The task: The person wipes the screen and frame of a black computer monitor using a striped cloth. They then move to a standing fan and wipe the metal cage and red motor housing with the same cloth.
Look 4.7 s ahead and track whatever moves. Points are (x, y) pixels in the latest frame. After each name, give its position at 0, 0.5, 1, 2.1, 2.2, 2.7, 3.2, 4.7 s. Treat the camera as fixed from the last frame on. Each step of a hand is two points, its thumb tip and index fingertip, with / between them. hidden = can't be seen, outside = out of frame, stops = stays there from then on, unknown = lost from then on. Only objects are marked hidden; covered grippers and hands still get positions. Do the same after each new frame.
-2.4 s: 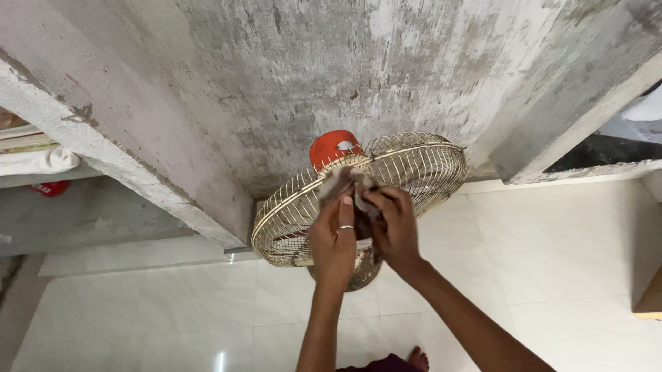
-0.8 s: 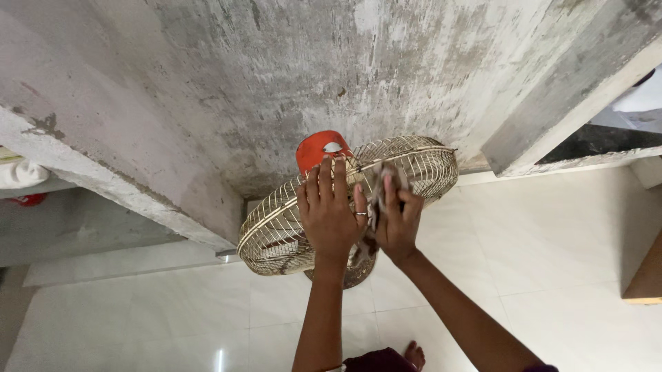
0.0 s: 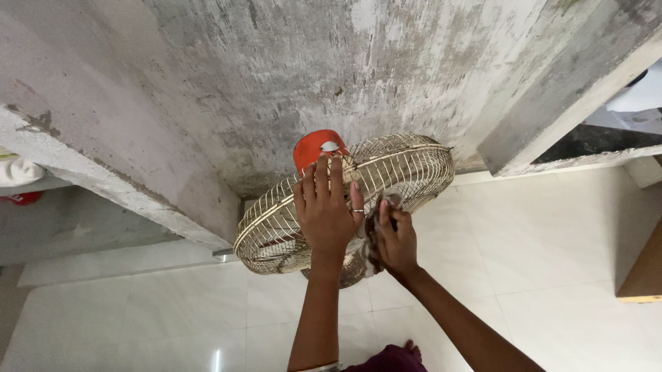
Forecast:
brown and white striped cloth: (376, 232) (379, 219) (383, 216) (390, 223) (385, 210) (386, 223) (385, 220) (389, 182)
right hand: (377, 228)/(384, 202) (387, 215)/(386, 188) (394, 211)/(392, 185) (400, 214)/(405, 182) (400, 202)/(398, 171) (393, 221)/(396, 191) (393, 214)/(390, 187) (409, 172)/(396, 150)

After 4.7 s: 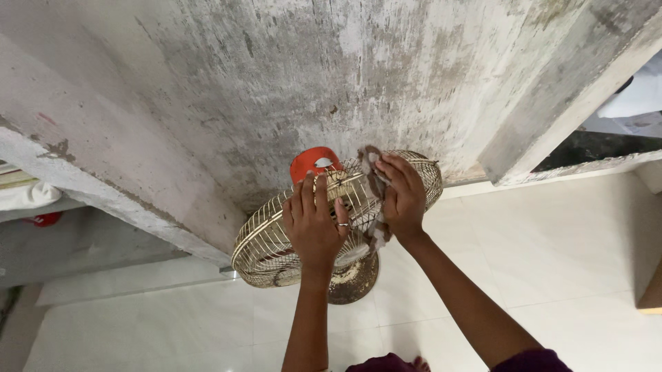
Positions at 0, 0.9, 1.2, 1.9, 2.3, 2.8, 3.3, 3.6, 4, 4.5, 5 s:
brown and white striped cloth: (376, 194) (385, 208) (391, 220) (388, 227) (416, 184) (401, 235) (396, 223) (399, 210) (401, 216) (401, 197) (404, 223)
left hand: (335, 199)/(319, 177) (382, 199)/(364, 166) (386, 195)/(363, 166) (402, 204)/(363, 169) (399, 201)/(362, 167) (399, 200)/(361, 165) (402, 199)/(362, 163) (402, 201)/(361, 164) (401, 201)/(362, 165) (393, 196)/(359, 167) (386, 186)/(356, 165)
right hand: (396, 184)/(382, 164) (395, 208)/(390, 185) (399, 221)/(392, 198) (398, 235)/(390, 215) (449, 177)/(440, 158) (406, 230)/(400, 205) (402, 217)/(403, 192) (410, 197)/(410, 173) (411, 210)/(414, 183) (416, 186)/(411, 155) (421, 220)/(414, 188)

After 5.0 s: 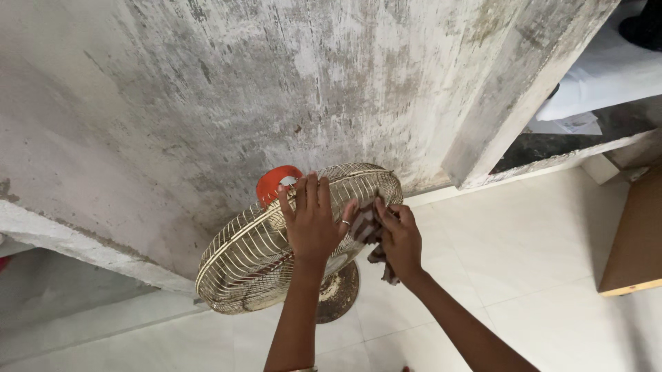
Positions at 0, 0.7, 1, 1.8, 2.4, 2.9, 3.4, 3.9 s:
brown and white striped cloth: (372, 232) (377, 214) (372, 209) (371, 192) (373, 182) (365, 190) (350, 197) (378, 182)
left hand: (350, 199)/(320, 181) (354, 197)/(346, 173) (355, 196)/(348, 173) (354, 207)/(352, 180) (303, 205)/(270, 190) (300, 207)/(272, 191) stops
right hand: (388, 229)/(378, 199) (395, 205)/(389, 178) (379, 210)/(375, 186) (383, 177)/(372, 160) (336, 191)/(323, 177) (332, 184)/(317, 181) (310, 199)/(296, 191) (358, 182)/(344, 167)

